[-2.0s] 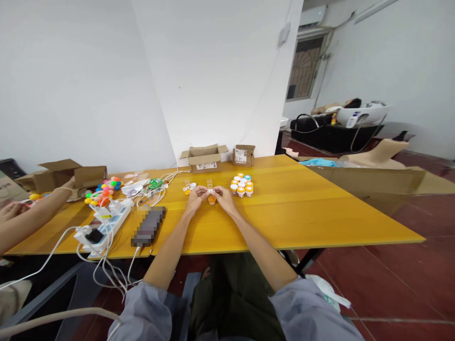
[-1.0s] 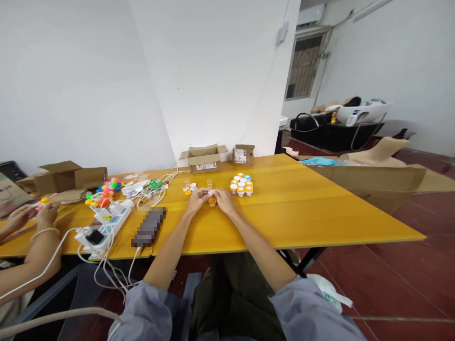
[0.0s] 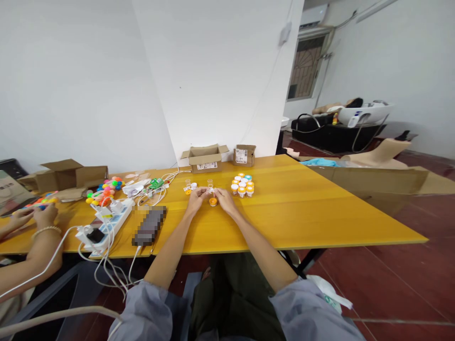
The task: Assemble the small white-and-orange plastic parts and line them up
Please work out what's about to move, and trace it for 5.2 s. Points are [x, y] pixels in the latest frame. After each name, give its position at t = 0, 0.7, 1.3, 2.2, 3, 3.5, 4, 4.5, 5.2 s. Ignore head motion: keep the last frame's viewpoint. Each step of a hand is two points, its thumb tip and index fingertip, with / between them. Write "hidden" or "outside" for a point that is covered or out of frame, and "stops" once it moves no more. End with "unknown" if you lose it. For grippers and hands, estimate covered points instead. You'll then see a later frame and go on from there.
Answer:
left hand: [211, 192]/[210, 189] [207, 196]/[208, 194] [205, 198]/[207, 192] [207, 196]/[209, 194] [212, 202]/[214, 197] [210, 203]/[213, 195] [212, 202]/[211, 194] stops
right hand: [211, 189]/[212, 199] [213, 195]/[212, 195] [215, 195]/[210, 193] [216, 197]/[209, 196] [210, 196]/[208, 195] [208, 199]/[208, 196] [208, 199]/[207, 198] [211, 196]/[207, 198] [212, 199]/[205, 199]

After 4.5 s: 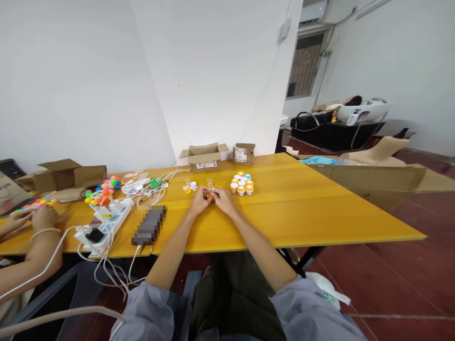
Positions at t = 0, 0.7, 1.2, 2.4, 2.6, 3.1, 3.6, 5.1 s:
right hand: [210, 194]/[207, 197] [212, 198]/[205, 198] [210, 197]/[206, 199] [216, 187]/[215, 191] [215, 189]/[214, 192] [215, 194]/[214, 196] stops

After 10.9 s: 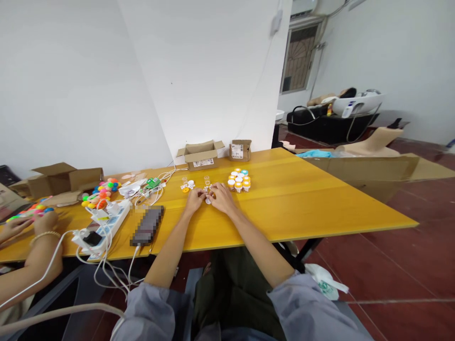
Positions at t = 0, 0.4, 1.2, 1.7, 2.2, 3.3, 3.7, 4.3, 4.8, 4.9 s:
round orange-and-white plastic cap: [208, 201] [208, 201] [209, 198] [211, 196] [212, 192] [210, 192] [211, 192] [210, 197] stops
right hand: [205, 196]/[206, 199] [206, 199]/[206, 201] [203, 203]/[205, 199] [209, 187]/[211, 189] [207, 196]/[206, 193] [206, 197]/[204, 192] [206, 196]/[205, 192] [211, 188]/[207, 188] [207, 198]/[208, 198] [206, 200]/[208, 200]

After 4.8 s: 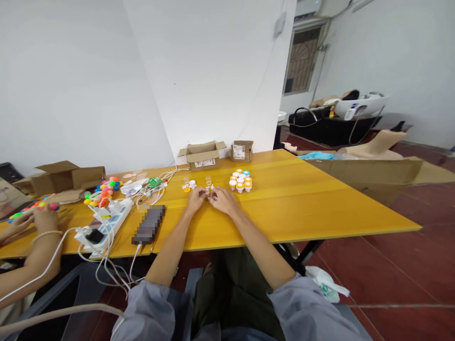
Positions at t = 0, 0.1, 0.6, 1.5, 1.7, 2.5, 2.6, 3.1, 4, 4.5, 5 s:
left hand: [209, 194]/[209, 195] [208, 192]/[207, 194] [212, 192]/[211, 194] [212, 191]/[210, 194] [211, 191]/[210, 195] [208, 191]/[208, 194] [208, 192]/[208, 195] [201, 191]/[203, 194] [205, 191]/[208, 191] [197, 184]/[201, 186] [198, 185]/[201, 187]
right hand: [208, 198]/[209, 198] [207, 200]/[209, 200] [207, 198]/[208, 197] [209, 196]/[209, 198] [209, 196]/[209, 198] [207, 201]/[207, 202] [207, 202]/[207, 202] [213, 196]/[209, 196] [213, 193]/[208, 192] [198, 205]/[205, 187] [201, 193]/[208, 180]

